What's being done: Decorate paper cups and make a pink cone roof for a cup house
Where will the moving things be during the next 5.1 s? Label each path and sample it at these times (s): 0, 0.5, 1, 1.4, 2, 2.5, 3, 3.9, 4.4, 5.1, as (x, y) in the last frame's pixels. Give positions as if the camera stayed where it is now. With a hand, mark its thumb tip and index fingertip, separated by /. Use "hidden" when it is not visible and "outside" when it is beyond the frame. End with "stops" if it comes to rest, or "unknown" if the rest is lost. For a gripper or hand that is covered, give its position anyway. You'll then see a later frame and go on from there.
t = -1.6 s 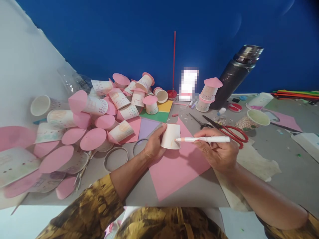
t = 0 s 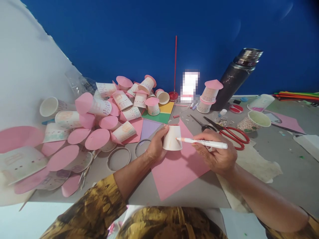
right hand: (192, 143)/(191, 142) (193, 144)/(190, 142) (196, 142)/(195, 141) (195, 144)/(194, 142) (195, 144)/(195, 143) (196, 145)/(195, 145) (198, 142)/(195, 143) (194, 145)/(193, 145) (195, 143)/(194, 144) (199, 140)/(198, 141)

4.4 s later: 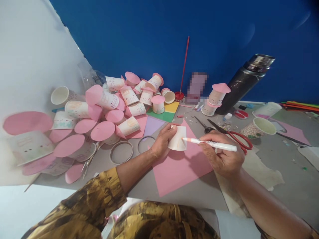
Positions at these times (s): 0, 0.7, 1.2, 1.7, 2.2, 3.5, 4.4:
left hand: (178, 126)/(180, 127) (177, 125)/(181, 128) (174, 123)/(176, 129) (171, 121)/(177, 127) (177, 125)/(178, 129) (178, 125)/(181, 129) (173, 121)/(181, 130)

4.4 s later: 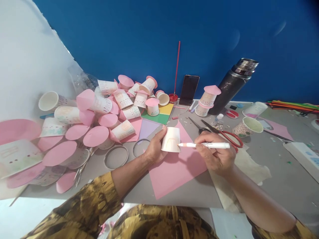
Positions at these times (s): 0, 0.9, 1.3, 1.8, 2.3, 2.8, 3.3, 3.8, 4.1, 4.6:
white acrylic marker with peach tip: (204, 145) (203, 147) (201, 149) (200, 151) (197, 151) (203, 145) (211, 136) (207, 138) (203, 144) (201, 144)
left hand: (168, 124)/(176, 132) (172, 128)/(179, 133) (173, 129)/(178, 133) (174, 130)/(177, 133) (172, 129)/(177, 133) (168, 126)/(176, 131) (164, 124)/(176, 129) (168, 126)/(176, 128) (170, 128)/(177, 128) (171, 128)/(178, 129)
right hand: (197, 146)/(195, 147) (195, 148)/(193, 150) (193, 148)/(191, 150) (191, 150)/(190, 152) (191, 149)/(189, 151) (196, 146)/(193, 147) (204, 137)/(201, 138) (200, 137)/(200, 138) (196, 143)/(195, 144) (193, 143)/(193, 145)

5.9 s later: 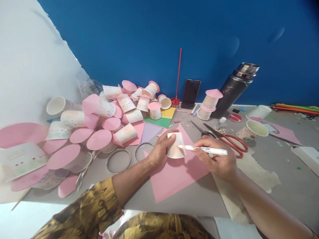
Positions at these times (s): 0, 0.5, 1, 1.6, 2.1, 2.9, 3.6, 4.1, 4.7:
white paper cup with peach drawing: (176, 145) (176, 145) (176, 145) (176, 143) (176, 145) (176, 139) (177, 144) stops
white acrylic marker with peach tip: (203, 149) (206, 149) (206, 150) (211, 146) (211, 143) (203, 135) (209, 143) (207, 145) (206, 147)
right hand: (194, 149)/(193, 151) (197, 147)/(196, 150) (197, 148)/(196, 150) (204, 144)/(203, 148) (205, 141)/(203, 142) (198, 136)/(194, 133) (204, 143)/(203, 142) (201, 145)/(199, 144) (200, 147)/(198, 146)

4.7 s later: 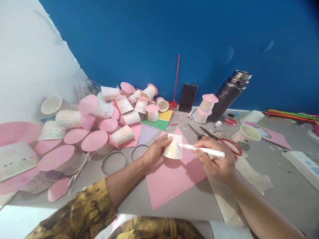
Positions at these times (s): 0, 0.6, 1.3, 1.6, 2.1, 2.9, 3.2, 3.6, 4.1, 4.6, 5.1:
white acrylic marker with peach tip: (201, 149) (203, 147) (204, 147) (205, 146) (207, 146) (204, 150) (202, 153) (205, 150) (204, 151) (208, 149) (205, 151)
right hand: (196, 150)/(194, 149) (197, 148)/(196, 146) (198, 147)/(196, 146) (200, 146)/(197, 146) (202, 146)/(199, 146) (199, 151)/(196, 151) (196, 154)/(194, 152) (199, 150)/(197, 150) (198, 152)/(195, 151) (203, 147)/(201, 149) (200, 150)/(197, 151)

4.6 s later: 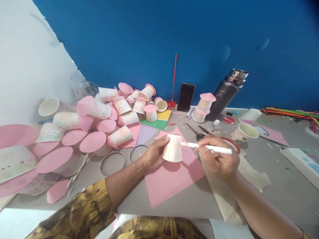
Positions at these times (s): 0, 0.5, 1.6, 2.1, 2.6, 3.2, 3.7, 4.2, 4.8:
white paper cup with peach drawing: (172, 148) (172, 148) (181, 140) (187, 149) (182, 154) (169, 137) (171, 139) stops
white acrylic marker with peach tip: (206, 147) (203, 150) (205, 134) (203, 136) (202, 136) (206, 148) (203, 148) stops
left hand: (171, 137)/(178, 138) (171, 137)/(178, 140) (175, 142)/(175, 133) (180, 148)/(181, 146) (181, 149)/(184, 148) (164, 132)/(173, 133) (165, 131)/(176, 134) stops
right hand: (201, 146)/(198, 148) (198, 149)/(194, 150) (194, 138)/(196, 135) (195, 141)/(194, 137) (198, 139)/(193, 133) (199, 145)/(199, 145) (196, 147)/(196, 147) stops

